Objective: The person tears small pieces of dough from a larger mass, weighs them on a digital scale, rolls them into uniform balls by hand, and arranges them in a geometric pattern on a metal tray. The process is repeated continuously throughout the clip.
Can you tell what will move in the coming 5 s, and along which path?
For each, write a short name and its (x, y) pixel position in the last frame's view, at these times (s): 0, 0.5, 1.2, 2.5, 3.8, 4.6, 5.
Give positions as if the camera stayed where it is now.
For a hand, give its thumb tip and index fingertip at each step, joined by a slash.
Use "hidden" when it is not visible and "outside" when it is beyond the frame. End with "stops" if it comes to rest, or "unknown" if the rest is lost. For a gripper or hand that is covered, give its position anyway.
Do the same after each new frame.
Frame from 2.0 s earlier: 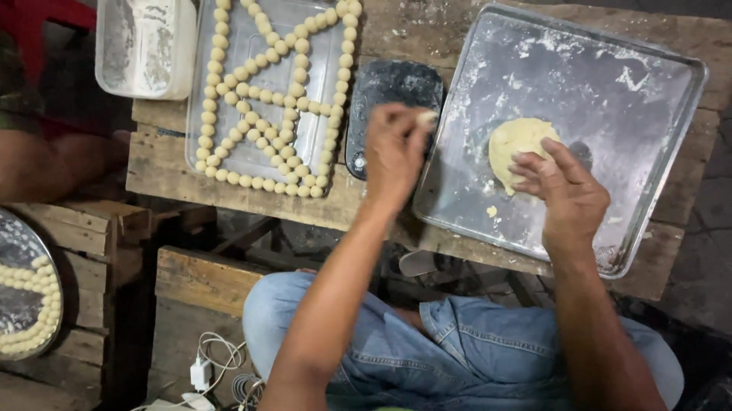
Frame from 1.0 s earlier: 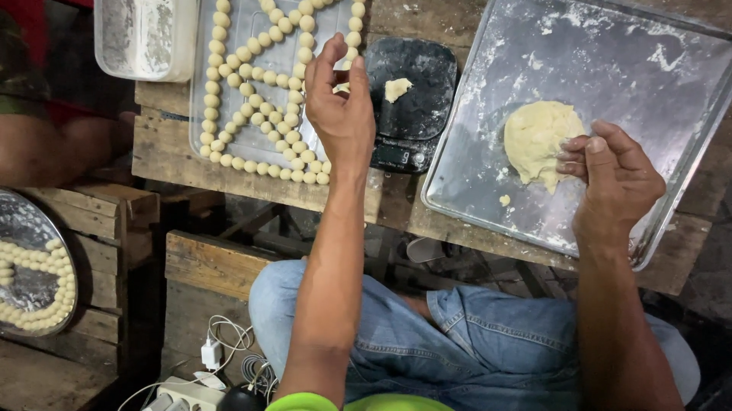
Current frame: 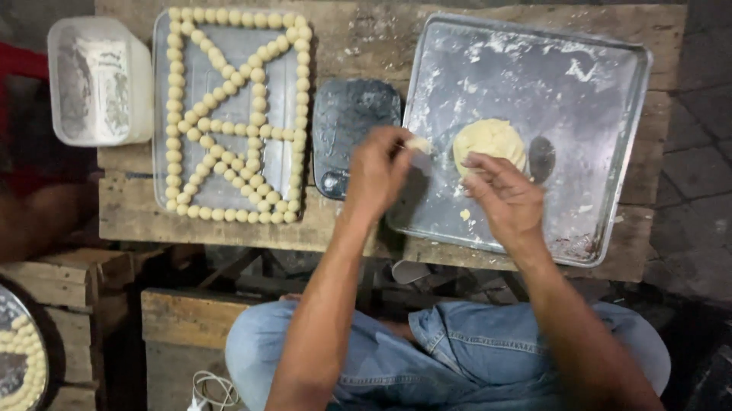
small dough piece: (419, 145) (463, 174) (465, 169) (472, 177) hidden hidden hidden
left hand: (414, 150)/(411, 140) (458, 167)/(462, 165) (465, 175)/(466, 159) (468, 178)/(468, 160) (469, 212)/(478, 201) (442, 157)/(499, 139) (483, 213)/(493, 198)
right hand: (471, 179)/(474, 156) (471, 181)/(472, 173) (465, 181)/(476, 159) (479, 180)/(481, 170) (475, 186)/(505, 154) (450, 259)/(459, 200) (458, 211)/(486, 164)

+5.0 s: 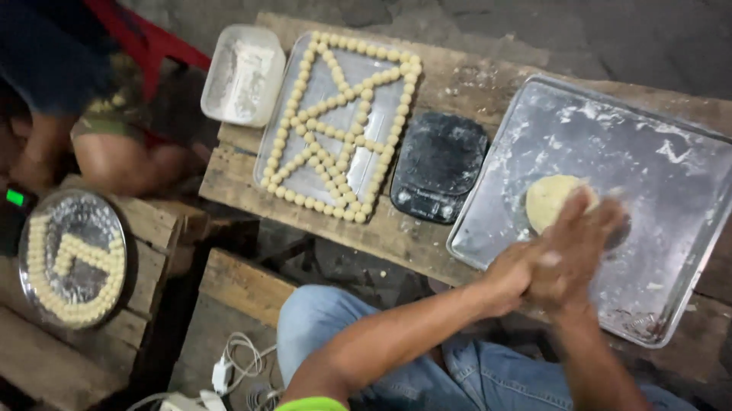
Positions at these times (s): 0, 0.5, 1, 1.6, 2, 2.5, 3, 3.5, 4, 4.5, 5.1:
small dough piece: hidden (369, 149) (295, 167) (303, 166) stops
small dough piece: hidden hidden hidden hidden hidden hidden hidden hidden (591, 216) (522, 200) (449, 155)
left hand: (550, 251)/(561, 242) (385, 162)/(384, 146) (298, 170)/(295, 157) (308, 172)/(302, 166) (295, 172)/(287, 158) (421, 216)/(423, 192) (500, 267)/(522, 251) (509, 261)/(512, 260) (510, 272)/(512, 263) (535, 211)/(519, 196) (457, 157)/(450, 145)
right hand: (532, 238)/(575, 200) (607, 230)/(631, 183) (592, 225)/(614, 184) (588, 223)/(609, 185) (592, 211)/(628, 183) (589, 213)/(614, 199) (572, 213)/(589, 202) (585, 210)/(590, 204) (587, 210)/(598, 204) (558, 219)/(560, 185) (574, 215)/(593, 200)

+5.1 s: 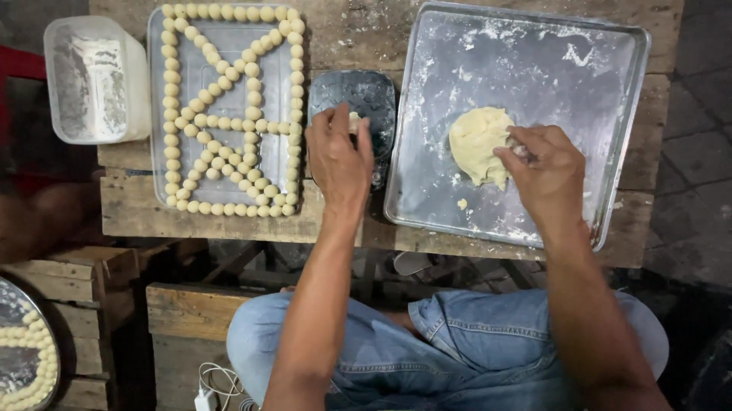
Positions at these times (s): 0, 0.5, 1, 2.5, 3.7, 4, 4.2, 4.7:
small dough piece: (355, 121) (354, 122) (354, 122) (354, 122) (426, 133) (453, 156) (449, 151) (457, 150)
left hand: (364, 122)/(352, 109) (455, 203)/(455, 174) (461, 164)/(453, 144) (317, 105)/(307, 90) (425, 145)/(422, 130) (454, 165)/(451, 144) (459, 157)/(449, 141) (463, 157)/(454, 139)
right hand: (497, 150)/(512, 130) (503, 140)/(508, 132) (495, 146)/(495, 145) (490, 153)/(490, 136) (460, 161)/(469, 135) (460, 160)/(464, 148) (452, 165)/(453, 158) (461, 164)/(465, 153)

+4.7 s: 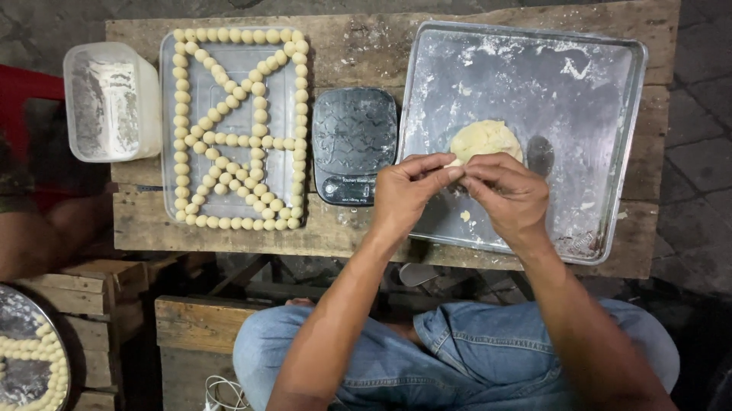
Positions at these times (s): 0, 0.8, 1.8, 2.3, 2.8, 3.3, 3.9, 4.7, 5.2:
small dough piece: (455, 166) (469, 179) hidden hidden hidden hidden hidden (445, 169) (323, 161)
left hand: (462, 172)/(452, 154) (458, 177)/(461, 165) (481, 225)/(487, 209) (456, 181)/(490, 172) (456, 197)/(465, 185) (442, 194)/(466, 170) (446, 182)/(472, 158) (455, 170)/(453, 156) (332, 157)/(330, 136)
right hand: (460, 179)/(464, 168) (467, 183)/(476, 172) (457, 227)/(478, 157) (449, 242)/(456, 181) (437, 256)/(434, 192) (436, 228)/(460, 153) (417, 245)/(418, 185) (499, 194)/(492, 134) (554, 202)/(574, 166)

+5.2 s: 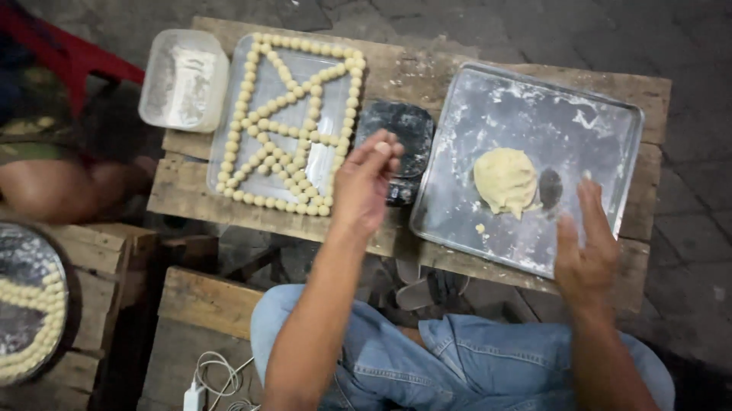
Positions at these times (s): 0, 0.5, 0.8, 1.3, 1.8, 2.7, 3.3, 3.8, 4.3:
small dough piece: (382, 148) (238, 163) (212, 156) (255, 180) stops
left hand: (388, 148)/(387, 133) (245, 162)/(232, 154) (220, 159)/(211, 152) (255, 184)/(255, 178) (237, 186)/(231, 175) (252, 189)/(251, 188) (246, 201)/(238, 181) (476, 250)/(478, 244) (472, 246)/(473, 242)
right hand: (566, 215)/(585, 188) (543, 218)/(540, 205) (550, 213)/(544, 204) (535, 218)/(531, 209) (555, 206)/(558, 198) (543, 203)/(544, 195) (537, 205)/(549, 191) (509, 214)/(537, 196) (519, 218)/(530, 210)

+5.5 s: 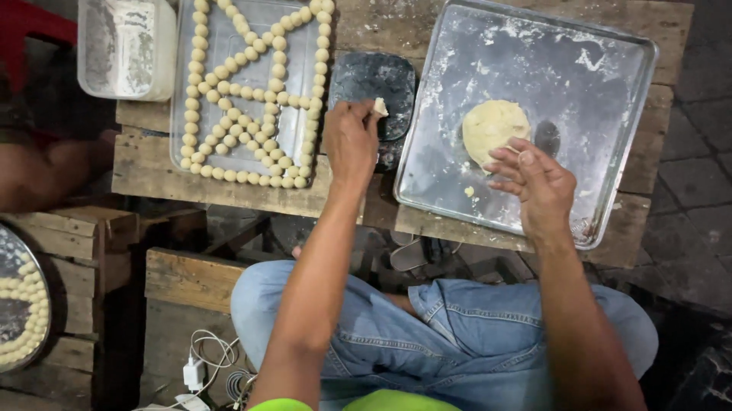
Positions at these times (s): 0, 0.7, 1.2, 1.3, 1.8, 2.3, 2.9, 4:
small dough piece: (380, 107) (371, 106) (376, 104) (381, 101) (484, 156) (431, 116) (430, 114) (489, 160)
left hand: (380, 117)/(377, 105) (341, 89)/(328, 71) (384, 117)/(371, 102) (388, 112)/(380, 105) (487, 162)/(484, 153) (439, 125)/(427, 112) (435, 124)/(428, 114) (481, 162)/(478, 148)
right hand: (528, 155)/(515, 140) (528, 151)/(520, 143) (512, 158)/(506, 149) (501, 162)/(498, 152) (485, 167)/(494, 156) (499, 166)/(505, 159) (509, 157)/(514, 148) (489, 167)/(498, 154)

